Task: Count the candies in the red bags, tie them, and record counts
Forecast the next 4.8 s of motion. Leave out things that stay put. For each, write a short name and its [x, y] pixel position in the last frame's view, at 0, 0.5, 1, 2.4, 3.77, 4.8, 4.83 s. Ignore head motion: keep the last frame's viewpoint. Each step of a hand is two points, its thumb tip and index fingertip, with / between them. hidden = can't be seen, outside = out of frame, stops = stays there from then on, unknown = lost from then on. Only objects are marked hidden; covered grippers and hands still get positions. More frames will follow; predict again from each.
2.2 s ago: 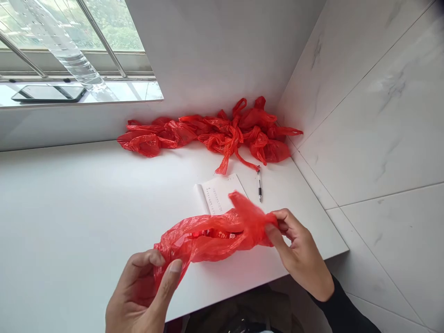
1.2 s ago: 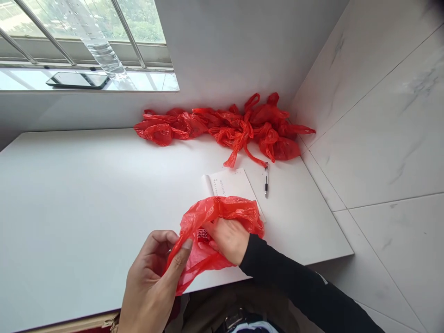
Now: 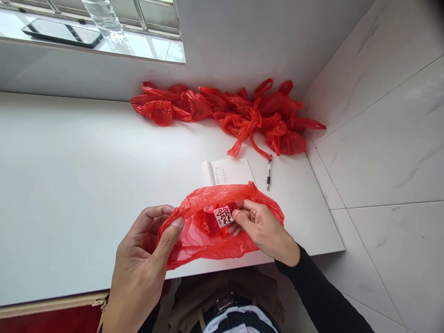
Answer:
red plastic bag of candies: [215, 227] [216, 226] [216, 225] [218, 226] [218, 222] stops
red candy packet with white label: [221, 217] [222, 221] [221, 222] hidden [264, 215] [241, 248] [239, 248]
left hand: [182, 220]/[175, 215] [183, 218]/[176, 215] [183, 220]/[176, 216] [190, 226]/[181, 221] [191, 229]/[183, 220] [200, 259]/[186, 225] [200, 259]/[186, 225]
right hand: [230, 210]/[233, 221] [232, 214]/[231, 221] [232, 215]/[228, 221] [236, 220]/[223, 218] [247, 205]/[246, 212] [248, 237]/[246, 230] [243, 247]/[242, 239]

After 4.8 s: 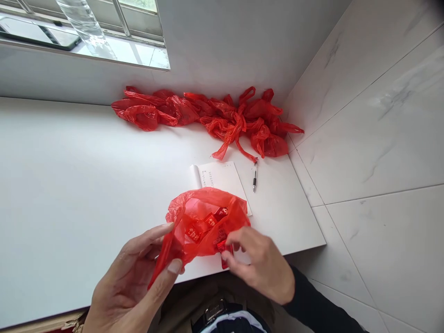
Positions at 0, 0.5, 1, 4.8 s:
red plastic bag of candies: [205, 225] [208, 232] [200, 238] [219, 250]
red candy packet with white label: [224, 252] [246, 279] hidden hidden
left hand: [182, 265]/[167, 231] [165, 251]/[160, 253] [159, 257]/[158, 267] unknown
right hand: [229, 251]/[227, 243] [227, 283]/[229, 277] [245, 241]/[236, 223] [219, 272]/[214, 218]

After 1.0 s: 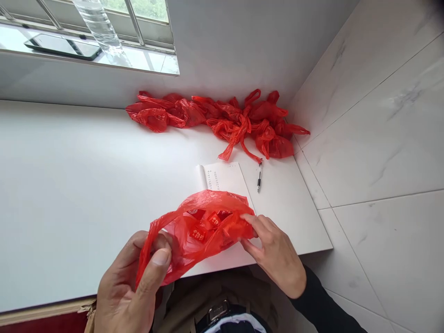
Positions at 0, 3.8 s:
red plastic bag of candies: [205, 231] [222, 243]
right hand: [248, 238]/[240, 220] [222, 263]/[219, 213]

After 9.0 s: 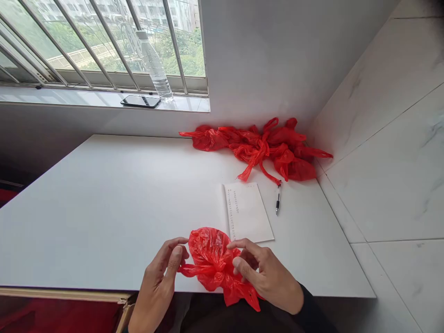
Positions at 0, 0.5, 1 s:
red plastic bag of candies: [215, 265] [213, 266] [235, 256]
left hand: [180, 246]/[184, 245] [206, 269]/[204, 253] [225, 255]/[231, 246]
right hand: [237, 259]/[226, 256] [227, 271]/[230, 275] [248, 263]/[249, 259]

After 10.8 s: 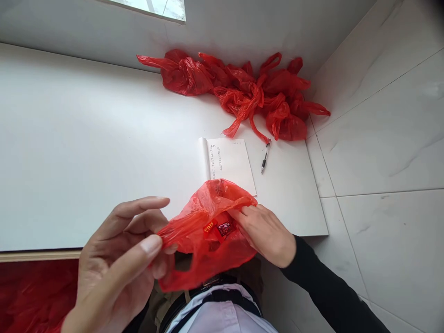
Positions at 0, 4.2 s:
red plastic bag of candies: [212, 233] [179, 287]
left hand: [156, 232]/[158, 206] [186, 245]/[220, 239]

